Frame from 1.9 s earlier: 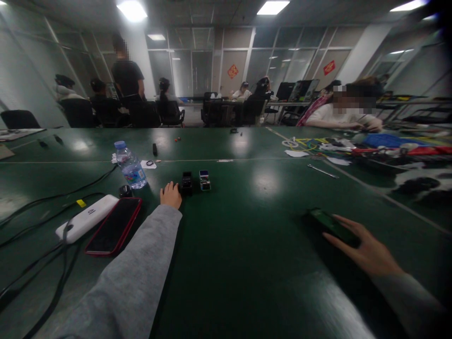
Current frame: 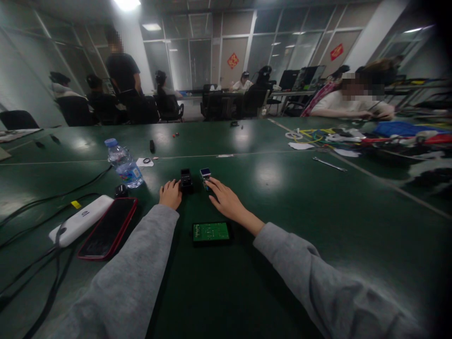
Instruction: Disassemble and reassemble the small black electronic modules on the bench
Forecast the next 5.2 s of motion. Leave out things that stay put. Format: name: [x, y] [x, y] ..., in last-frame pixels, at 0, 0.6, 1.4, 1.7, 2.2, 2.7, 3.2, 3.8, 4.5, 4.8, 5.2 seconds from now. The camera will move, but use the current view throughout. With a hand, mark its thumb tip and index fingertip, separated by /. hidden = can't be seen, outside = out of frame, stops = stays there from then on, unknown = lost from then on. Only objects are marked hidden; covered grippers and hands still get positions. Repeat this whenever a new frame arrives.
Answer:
black plastic module case: [186, 180] [190, 181] [191, 181] [191, 181] [191, 181] [192, 181] [193, 181] [201, 185] [222, 172] [224, 176] [223, 179]
green circuit board with small screen: [206, 176] [207, 177] [209, 177] [208, 177] [210, 177] [221, 176] [223, 176] [225, 177] hidden hidden hidden
left hand: [179, 191]/[180, 182] [180, 191]/[184, 181] [182, 191]/[184, 181] [183, 190]/[184, 180] [184, 191]/[185, 181] [184, 190]/[185, 180] [185, 190]/[186, 180] stops
right hand: [212, 196]/[206, 182] [213, 195]/[206, 181] [213, 195]/[207, 181] [213, 195]/[207, 181] [212, 195]/[208, 183] [222, 189]/[220, 183] [228, 189]/[226, 182] [206, 201]/[203, 188] [224, 183]/[225, 169] [226, 185]/[227, 173] [224, 188]/[226, 174]

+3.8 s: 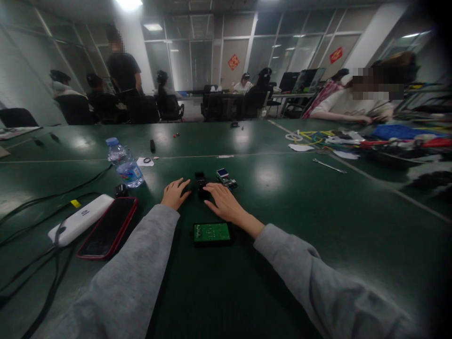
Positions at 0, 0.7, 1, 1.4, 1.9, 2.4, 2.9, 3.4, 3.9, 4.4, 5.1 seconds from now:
black plastic module case: [202, 186] [223, 173] [224, 177] [223, 179] [221, 180] [213, 182] [209, 185] stops
right hand: [206, 201]/[204, 188] [225, 183]/[226, 170] [227, 185]/[228, 173] [225, 188]/[226, 175] [222, 188]/[223, 174] [219, 189]/[214, 180] [218, 190]/[214, 178] [221, 186]/[220, 176] [226, 184]/[220, 177] [214, 197]/[208, 184] [213, 197]/[207, 190]

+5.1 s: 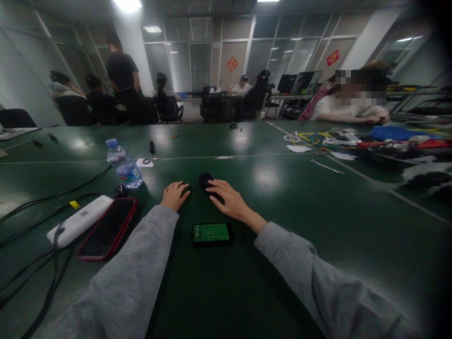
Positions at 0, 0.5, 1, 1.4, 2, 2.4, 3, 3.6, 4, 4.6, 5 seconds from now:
black plastic module case: [208, 186] [210, 189] [208, 186] [213, 186] [238, 192] [239, 192] [239, 193] [239, 192] [235, 193] [228, 188] [228, 188]
black plastic module case: [212, 242] [212, 242] [212, 242] [212, 242] [212, 242] [220, 241] [210, 221] [210, 212] [207, 204] [205, 200] [202, 198]
green circuit board with small screen: [211, 233] [211, 233] [211, 233] [211, 233] [211, 233] [216, 231] [210, 209] [210, 201] [206, 195] [205, 191] [203, 189]
left hand: [188, 192]/[188, 185] [188, 192]/[188, 185] [188, 192]/[188, 185] [189, 192]/[188, 186] [191, 189]/[192, 183] [211, 243]/[223, 208] [202, 198]/[213, 187] [216, 224]/[209, 182] [215, 212]/[203, 181] [213, 207]/[203, 181] [210, 201]/[200, 180]
right hand: [213, 198]/[207, 190] [223, 188]/[215, 183] [209, 201]/[202, 190] [217, 200]/[208, 190] [238, 202]/[242, 184] [238, 203]/[242, 184] [239, 202]/[242, 184] [239, 203]/[241, 185] [236, 205]/[236, 188] [228, 201]/[229, 184] [229, 201]/[230, 184]

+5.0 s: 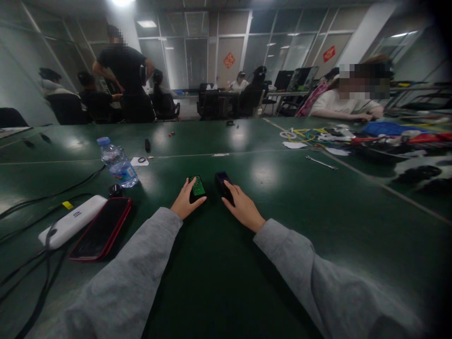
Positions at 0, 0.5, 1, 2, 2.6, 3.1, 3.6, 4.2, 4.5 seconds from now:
black plastic module case: [224, 186] [224, 185] [224, 185] [239, 172] [241, 181] stops
left hand: [206, 199]/[195, 178] [208, 205]/[195, 179] [205, 201]/[195, 179] [207, 201]/[195, 179] [207, 203]/[194, 179] [188, 182]/[186, 175] unknown
right hand: [224, 199]/[225, 181] [224, 199]/[225, 181] [225, 198]/[225, 181] [240, 186]/[246, 169] [242, 187]/[245, 173] [192, 203]/[194, 185] [199, 196]/[197, 183] [200, 190]/[198, 187] [196, 198]/[196, 187]

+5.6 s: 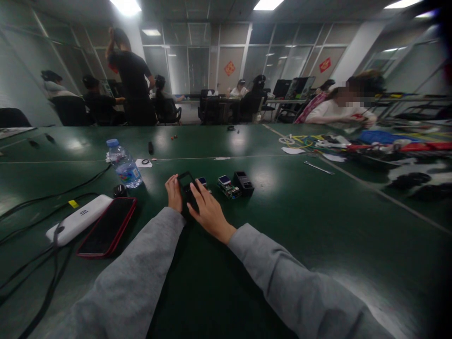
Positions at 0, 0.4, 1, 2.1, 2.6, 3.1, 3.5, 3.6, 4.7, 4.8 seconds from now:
black plastic module case: [188, 188] [187, 197] [190, 194] [195, 192] [196, 190] [198, 182] stops
left hand: [175, 180]/[179, 175] [179, 180]/[179, 176] [187, 188]/[188, 180] [203, 194]/[201, 185] [206, 203]/[206, 187] [207, 203]/[207, 190] [208, 203]/[207, 190] [208, 202]/[206, 189] [204, 199]/[203, 189] [204, 199]/[203, 189]
right hand: [192, 202]/[193, 183] [184, 210]/[188, 190] [206, 199]/[201, 190] [235, 201]/[232, 189] [228, 199]/[224, 189] [213, 203]/[211, 190] [217, 199]/[216, 187] [220, 199]/[221, 185] [221, 204]/[217, 190] [224, 200]/[223, 186]

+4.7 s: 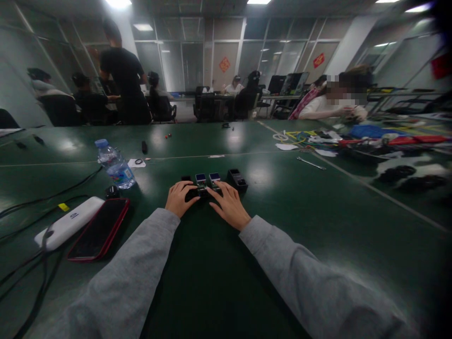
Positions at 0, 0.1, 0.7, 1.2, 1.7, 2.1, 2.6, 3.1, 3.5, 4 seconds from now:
left hand: [198, 197]/[196, 188] [197, 198]/[196, 188] [197, 197]/[196, 187] [199, 199]/[204, 190] [198, 199]/[203, 189] [175, 185]/[181, 177] [176, 196]/[180, 186] stops
right hand: [213, 202]/[209, 188] [217, 198]/[215, 184] [218, 197]/[216, 186] [218, 197]/[216, 186] [220, 196]/[216, 186] [234, 186]/[238, 176] [232, 189]/[232, 178] stops

